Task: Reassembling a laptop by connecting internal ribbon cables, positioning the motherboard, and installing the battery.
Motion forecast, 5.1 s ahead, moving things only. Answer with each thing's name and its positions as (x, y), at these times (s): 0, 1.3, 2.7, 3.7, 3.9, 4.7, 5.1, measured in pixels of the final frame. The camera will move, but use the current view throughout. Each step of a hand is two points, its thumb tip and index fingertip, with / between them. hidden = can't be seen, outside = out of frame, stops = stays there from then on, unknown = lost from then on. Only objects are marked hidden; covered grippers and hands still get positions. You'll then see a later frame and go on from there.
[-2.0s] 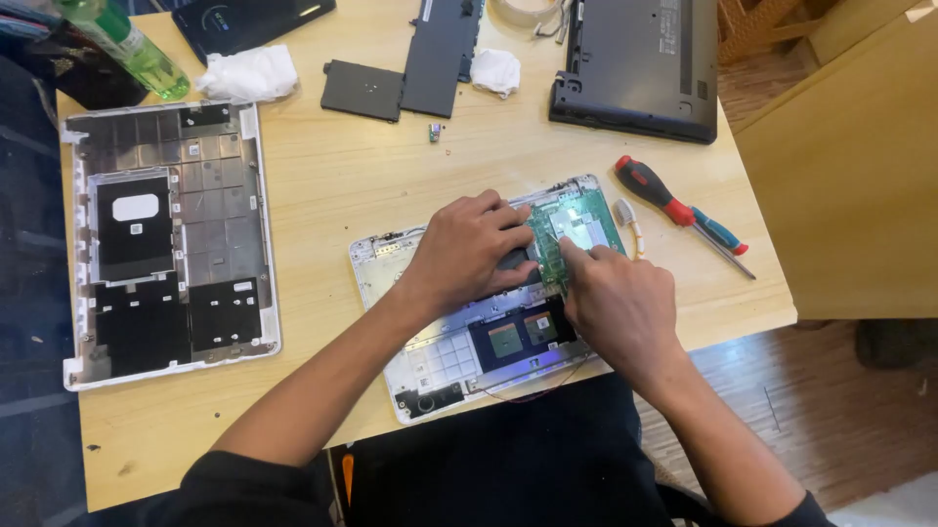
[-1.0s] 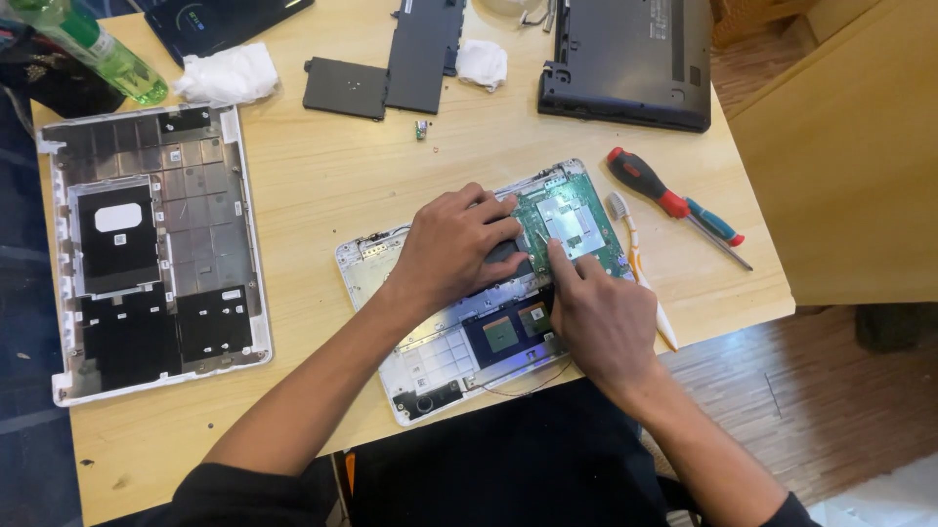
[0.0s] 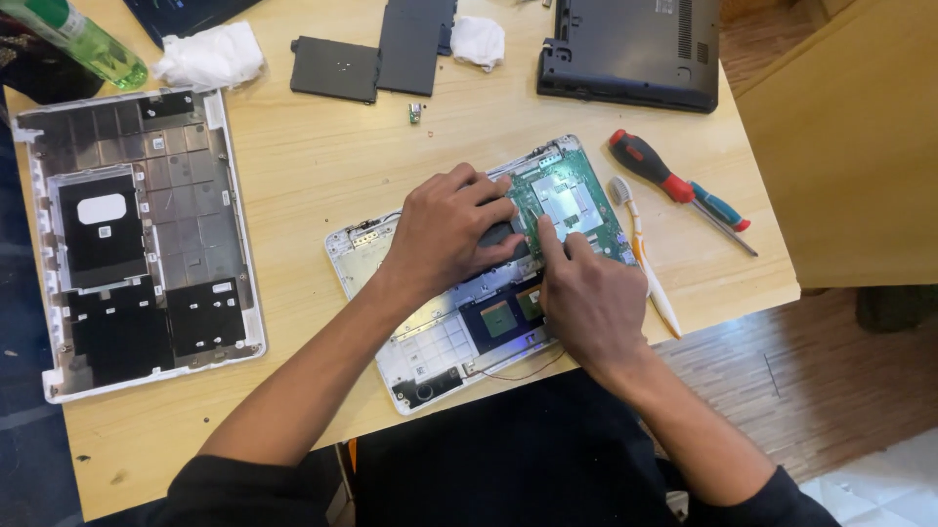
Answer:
right hand: (560, 264)/(544, 219) (557, 252)/(544, 208) (565, 272)/(554, 232) (555, 267)/(544, 227) (559, 261)/(552, 219) (562, 258)/(550, 210) (557, 242)/(545, 197)

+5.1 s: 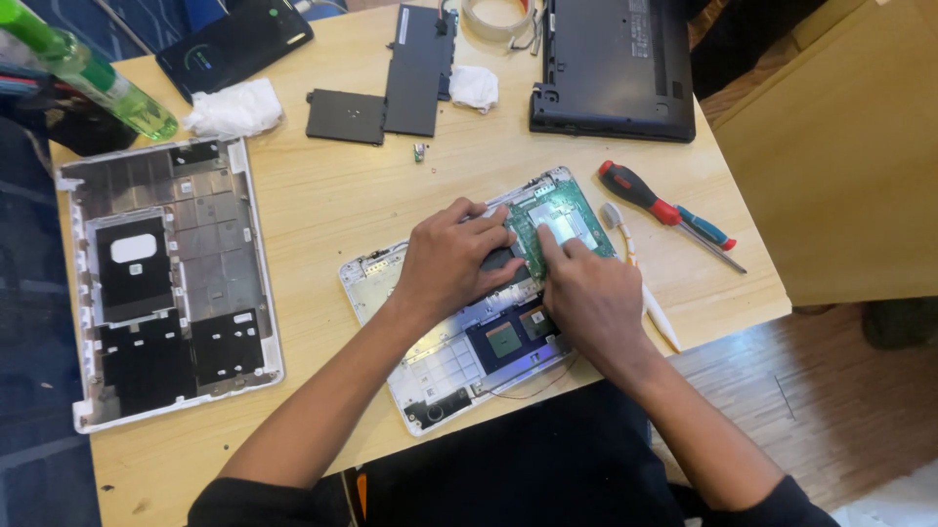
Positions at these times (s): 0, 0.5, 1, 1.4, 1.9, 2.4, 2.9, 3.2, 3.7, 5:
small teal precision screwdriver: (541, 224) (540, 228) (539, 230) (537, 230) (578, 276) (591, 233) (575, 223) (569, 221) (560, 225) (561, 223)
left hand: (519, 260)/(509, 245) (519, 259)/(510, 244) (519, 259)/(509, 245) (516, 260)/(506, 246) (520, 259)/(519, 214) (520, 263)/(508, 224) (519, 266)/(505, 223) (520, 265)/(510, 234) stops
right hand: (554, 267)/(541, 226) (558, 273)/(543, 230) (558, 272)/(540, 233) (552, 273)/(541, 232) (567, 281)/(555, 240) (589, 239)/(576, 233) (575, 227)/(569, 228) (563, 227)/(567, 227) (557, 232)/(563, 234) (581, 238)/(594, 242)

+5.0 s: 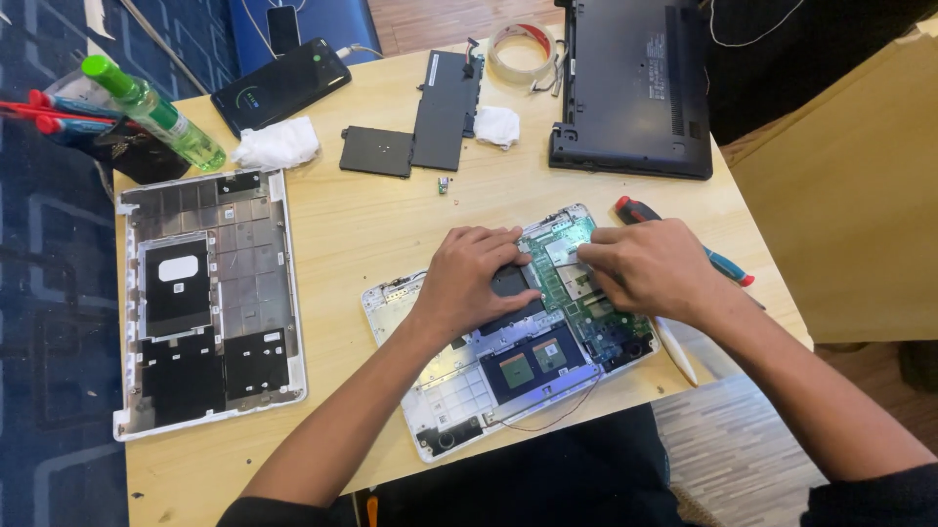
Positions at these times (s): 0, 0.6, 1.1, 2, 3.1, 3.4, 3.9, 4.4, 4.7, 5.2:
small teal precision screwdriver: (576, 255) (569, 257) (570, 254) (555, 266) (569, 254) (576, 250) (549, 255) (562, 248) stops
right hand: (596, 270)/(609, 274) (588, 272)/(597, 276) (599, 269)/(607, 274) (581, 280)/(585, 285) (592, 273)/(597, 272) (596, 263)/(601, 267) (582, 266)/(576, 274) (594, 264)/(584, 268) (593, 258)/(592, 262) (595, 264)/(592, 272)

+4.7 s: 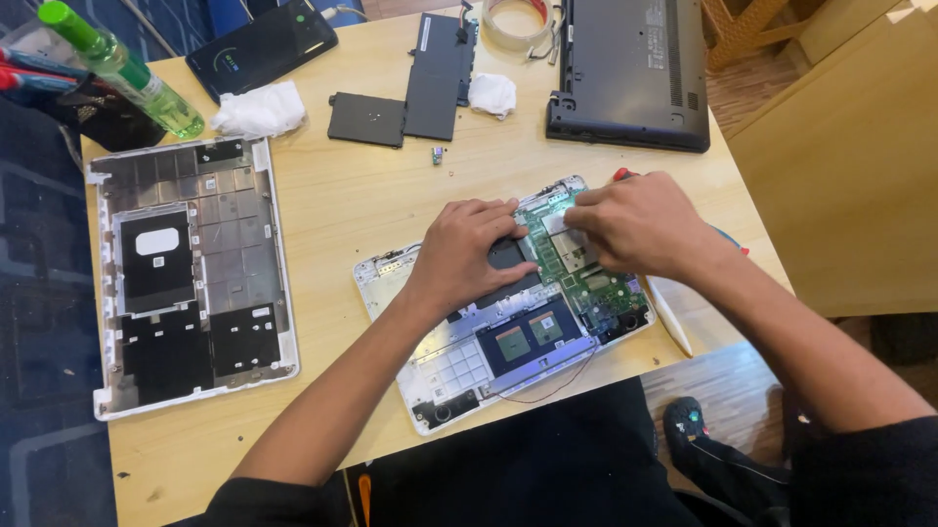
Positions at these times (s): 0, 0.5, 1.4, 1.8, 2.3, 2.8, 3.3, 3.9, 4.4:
small teal precision screwdriver: (563, 218) (561, 222) (569, 212) (573, 217) (560, 225) (657, 249) (578, 272) (570, 267) (569, 262)
left hand: (533, 266)/(520, 237) (534, 267)/(523, 235) (535, 268)/(524, 235) (535, 268)/(523, 237) (535, 269)/(523, 237) (535, 265)/(534, 240) (538, 277)/(536, 269) (528, 260)/(522, 259) (536, 257)/(531, 216)
right hand: (591, 229)/(590, 233) (593, 236)/(590, 244) (598, 231)/(598, 234) (592, 234)/(595, 237) (584, 240)/(574, 246) (641, 259)/(620, 230) (579, 306)/(566, 277) (577, 306)/(569, 277) (563, 291)/(561, 272)

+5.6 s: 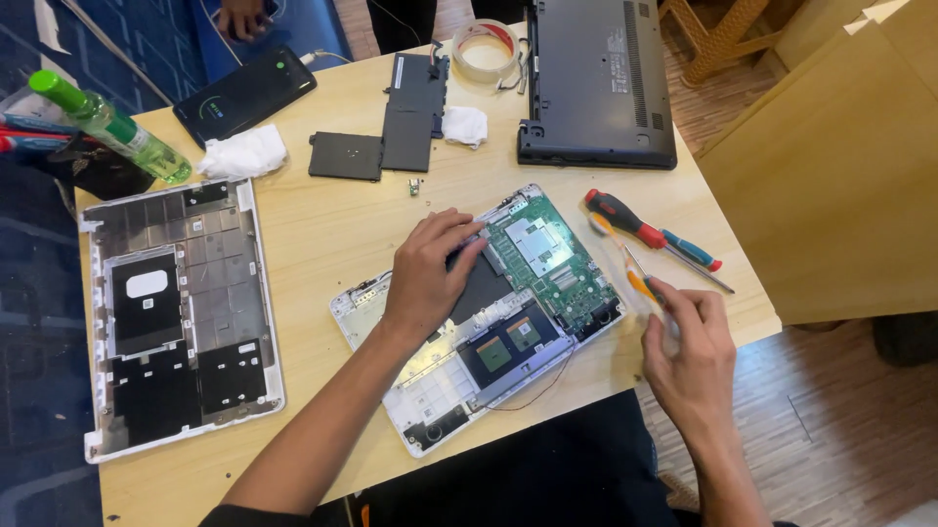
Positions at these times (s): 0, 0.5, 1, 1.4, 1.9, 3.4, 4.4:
white and orange toothbrush: (630, 268) (538, 276) (526, 266) (563, 288) (626, 344) (528, 263) (684, 252)
left hand: (486, 244)/(483, 226) (515, 279)/(480, 221) stops
right hand: (659, 317)/(652, 281) (567, 335)/(542, 288) (544, 296)/(530, 270) (593, 318)/(570, 288) (659, 387)/(635, 346) (537, 271)/(525, 259) (705, 278)/(698, 243)

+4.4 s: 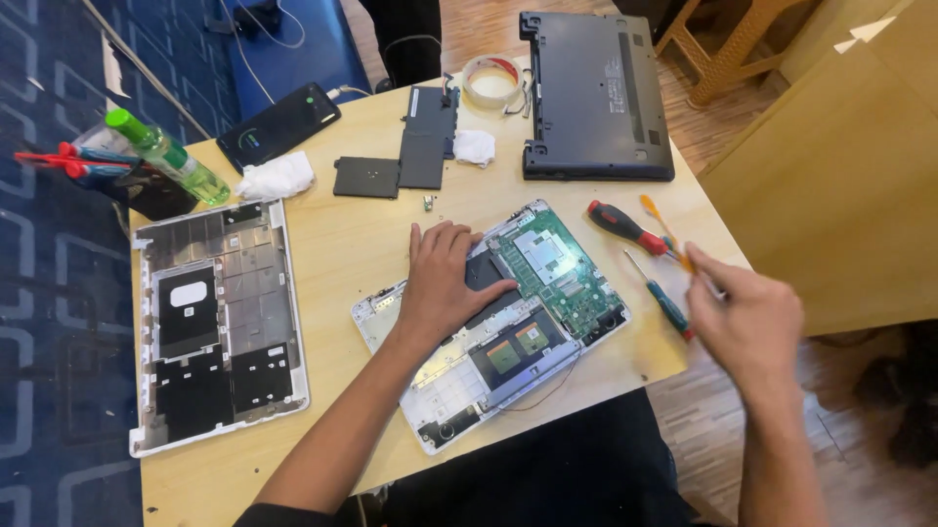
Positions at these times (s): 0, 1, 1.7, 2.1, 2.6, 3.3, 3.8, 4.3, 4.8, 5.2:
small teal precision screwdriver: (661, 299) (662, 305) (562, 300) (535, 278) (532, 282) (536, 288) (530, 276) (532, 273) (528, 278) (536, 276)
white and orange toothbrush: (680, 255) (674, 276) stops
right hand: (703, 280)/(695, 247) (667, 318)/(655, 290) (562, 308)/(552, 291) (550, 303)/(538, 287) (549, 308)/(540, 293) (546, 299)/(540, 292) (545, 296)/(538, 288) (546, 300)/(537, 284) (543, 306)/(535, 289) (548, 301)/(540, 285)

